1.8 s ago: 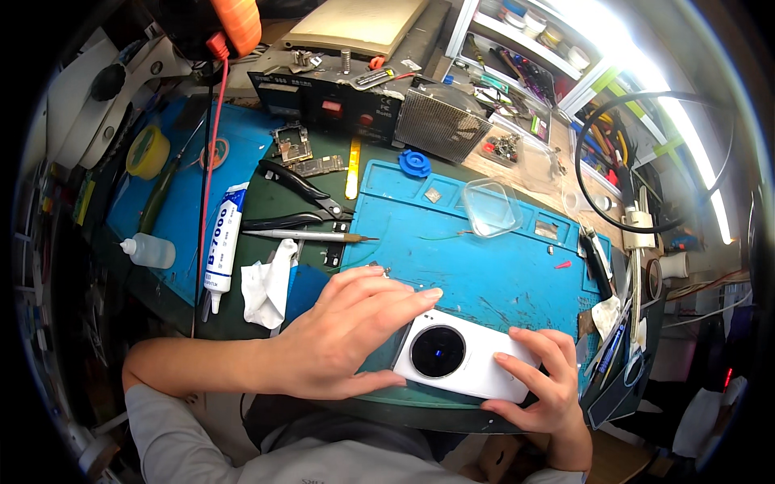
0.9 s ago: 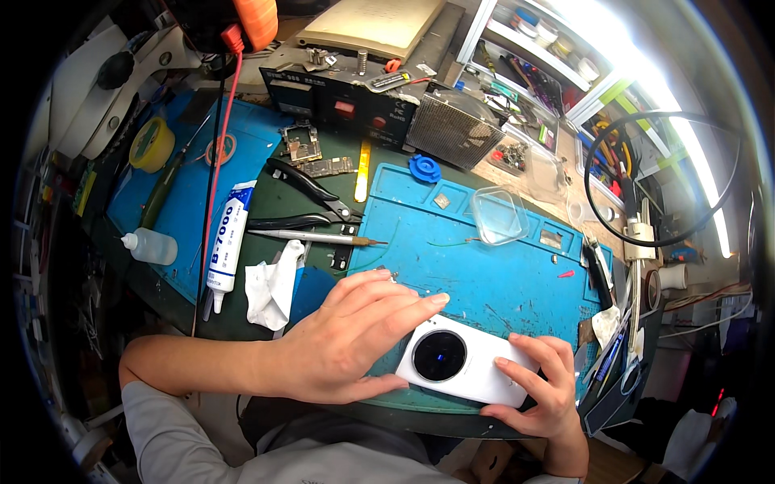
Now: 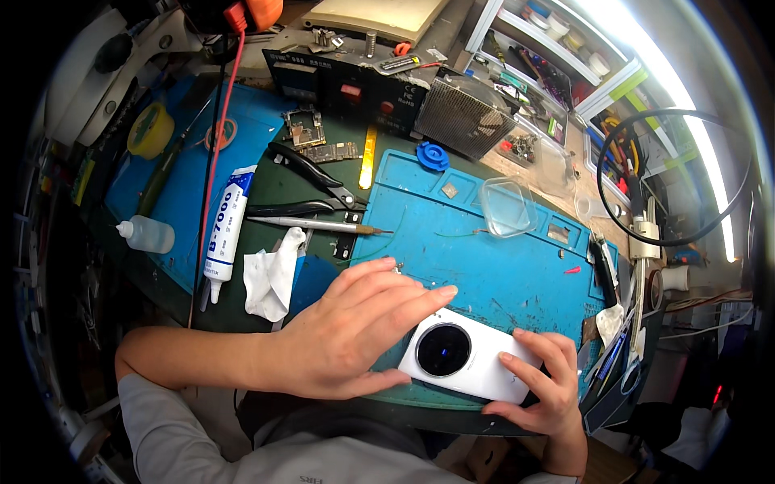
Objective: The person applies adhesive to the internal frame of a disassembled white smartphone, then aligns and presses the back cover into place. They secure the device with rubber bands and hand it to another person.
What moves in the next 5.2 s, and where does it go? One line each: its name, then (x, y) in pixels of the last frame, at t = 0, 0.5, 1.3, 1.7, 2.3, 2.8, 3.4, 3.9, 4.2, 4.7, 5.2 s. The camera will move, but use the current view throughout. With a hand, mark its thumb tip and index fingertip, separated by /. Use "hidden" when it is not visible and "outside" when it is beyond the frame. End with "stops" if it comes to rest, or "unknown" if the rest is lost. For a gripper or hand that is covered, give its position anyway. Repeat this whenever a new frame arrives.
white smartphone: (472, 357) (469, 360) (470, 355) (470, 354) (479, 359) (479, 354) (472, 351) (477, 353) (476, 353) (487, 359) (470, 389)
left hand: (404, 379)/(450, 296) (399, 375)/(454, 320) (385, 370)/(439, 351) (383, 365)/(432, 345) (392, 384)/(433, 338) (389, 373)/(430, 332) (391, 370)/(419, 331) (400, 366)/(450, 349) (410, 387)/(458, 372) (425, 373)/(496, 324) (423, 388)/(424, 370)
right hand: (486, 408)/(506, 358) (486, 409)/(505, 356) (486, 409)/(498, 359) (486, 410)/(495, 360) (540, 391)/(521, 368) (522, 411)/(526, 390) (502, 419)/(518, 391) (518, 420)/(523, 386) (519, 419)/(532, 385) (509, 404)/(532, 379) (502, 410)/(516, 395)

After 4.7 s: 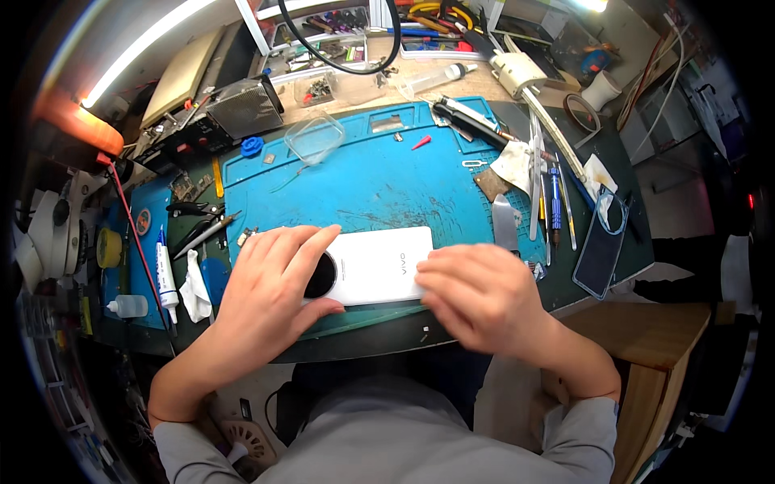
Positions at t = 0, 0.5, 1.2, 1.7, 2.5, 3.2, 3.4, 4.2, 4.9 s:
white smartphone: (361, 266) (355, 301) (360, 304) (359, 294) (370, 308) (368, 311) (373, 313) (414, 370) (440, 382)
left hand: (327, 307)/(335, 229) (315, 318)/(301, 299) (309, 315)/(297, 297) (300, 296)/(303, 275) (287, 296)/(298, 272) (279, 279)/(295, 252) (316, 297)/(332, 234) (383, 345)/(421, 316) (432, 375)/(450, 313)
right hand: (431, 303)/(428, 264) (411, 310)/(413, 287) (412, 316)/(406, 289) (424, 302)/(412, 280) (446, 301)/(428, 279) (432, 302)/(418, 288) (438, 340)/(423, 312) (445, 380)/(429, 363) (475, 366)/(436, 349)

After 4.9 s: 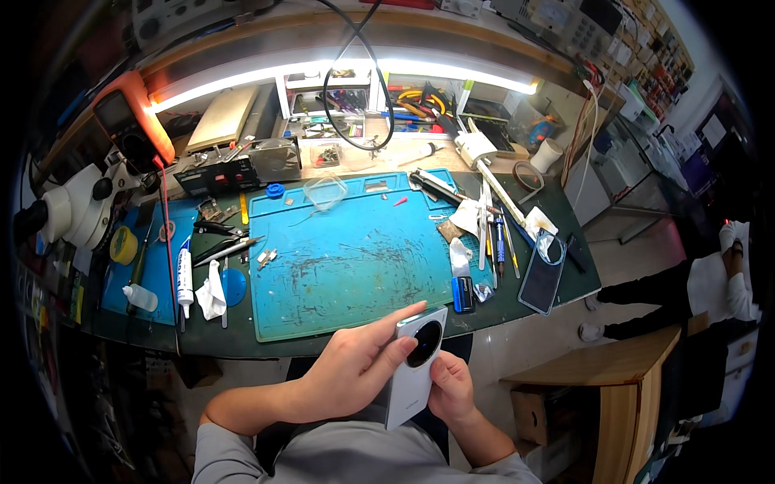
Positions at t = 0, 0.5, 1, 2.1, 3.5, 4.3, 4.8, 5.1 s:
white smartphone: (414, 367) (419, 363) (420, 358) (337, 347) (303, 335) (318, 345) (340, 369) (304, 338)
left hand: (408, 344)/(418, 303) (423, 352)/(391, 364) (422, 345)/(396, 355) (323, 350)/(355, 312) (292, 315)/(330, 315) (315, 323)/(327, 309) (351, 362)/(348, 299) (305, 324)/(299, 281)
right hand: (441, 361)/(410, 352) (441, 355)/(412, 352) (437, 358)/(415, 345) (387, 366)/(365, 365) (385, 65)/(390, 65) (419, 207)/(417, 202) (352, 305)/(356, 297) (388, 341)/(396, 334)

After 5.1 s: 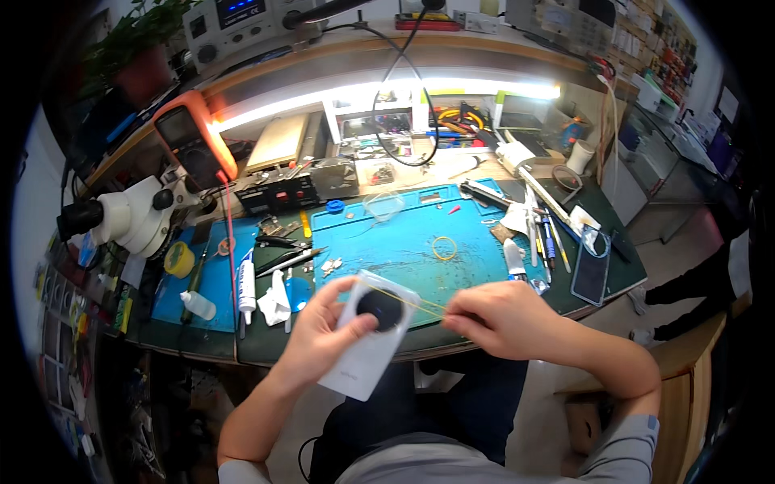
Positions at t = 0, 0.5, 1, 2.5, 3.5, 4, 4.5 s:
white smartphone: (369, 336) (333, 347) (389, 362) (329, 330) (330, 324) (363, 363) (381, 348)
yellow rubber band: (414, 304) (423, 365) (407, 360) (398, 313) (347, 306) (363, 323) (380, 346)
left hand: (371, 322)/(364, 284) (326, 320)/(331, 289) (349, 373)/(366, 343) (370, 352)/(387, 338) (333, 314)/(322, 273) (347, 337)/(351, 301) (371, 360)/(350, 320)
right hand: (453, 331)/(459, 326) (519, 413)/(506, 416) (462, 381)/(410, 329) (392, 306)/(373, 296) (398, 345)/(371, 331) (398, 344)/(395, 300) (416, 343)/(408, 317)

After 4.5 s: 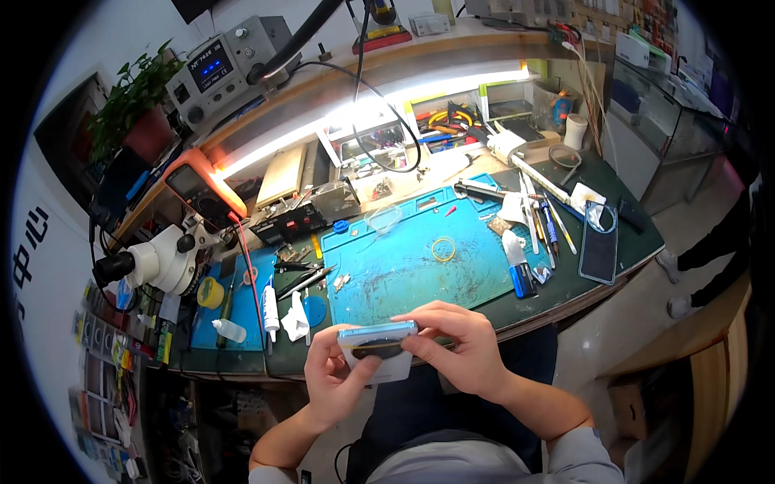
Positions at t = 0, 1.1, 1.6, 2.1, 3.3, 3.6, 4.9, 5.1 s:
white smartphone: (379, 348) (412, 386) (390, 309) (427, 347) (403, 330) (420, 365) (382, 306) (313, 290)
yellow rubber band: (378, 346) (367, 422) (377, 360) (387, 382) (355, 381) (369, 404) (354, 355) (312, 341)
yellow rubber band: (442, 248) (442, 248) (438, 245) (430, 300) (390, 272) (400, 326) (407, 347) (392, 322)
left hand: (375, 360)/(352, 325) (381, 403)/(397, 384) (371, 312)/(382, 300) (419, 351)/(415, 309) (382, 344)/(372, 282) (404, 367)/(417, 329) (353, 296)/(365, 280) (299, 281)/(312, 267)
right hand: (409, 341)/(397, 318) (417, 309)/(424, 314) (441, 239)/(449, 236) (433, 293)/(407, 276) (417, 280)/(405, 263) (407, 322)/(387, 304) (442, 426)/(430, 386) (540, 380)/(489, 361)

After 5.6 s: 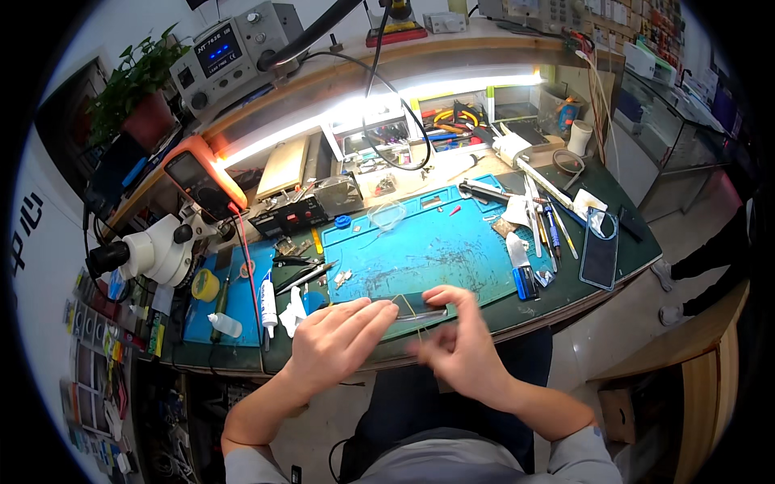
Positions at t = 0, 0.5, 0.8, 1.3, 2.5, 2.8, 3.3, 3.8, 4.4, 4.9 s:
white smartphone: (381, 315) (354, 275) (343, 284) (384, 302) (369, 288) (344, 311) (349, 318) (357, 320) (355, 316) (352, 317)
yellow rubber band: (324, 333) (336, 327) (369, 337) hidden (377, 336) (350, 363) (359, 363) (362, 357) (357, 359) (353, 361)
yellow rubber band: (409, 311) (387, 293) (398, 314) (404, 305) (369, 280) (342, 300) (346, 307) (356, 318) stops
left hand: (376, 327)/(387, 307) (340, 278)/(335, 252) (327, 290)/(321, 264) (387, 327)/(400, 308) (356, 286)/(351, 277) (322, 303)/(336, 299) (325, 304)/(341, 296) (341, 321)/(350, 304) (343, 325)/(353, 301) (334, 293)/(350, 285)
right hand: (418, 345)/(429, 303) (433, 345)/(428, 332) (475, 313)/(411, 314) (409, 294)/(414, 273) (394, 289)/(389, 283) (394, 299)/(386, 289) (471, 224)/(466, 218) (410, 95)/(416, 89) (413, 79)/(421, 79) (432, 127)/(432, 138)

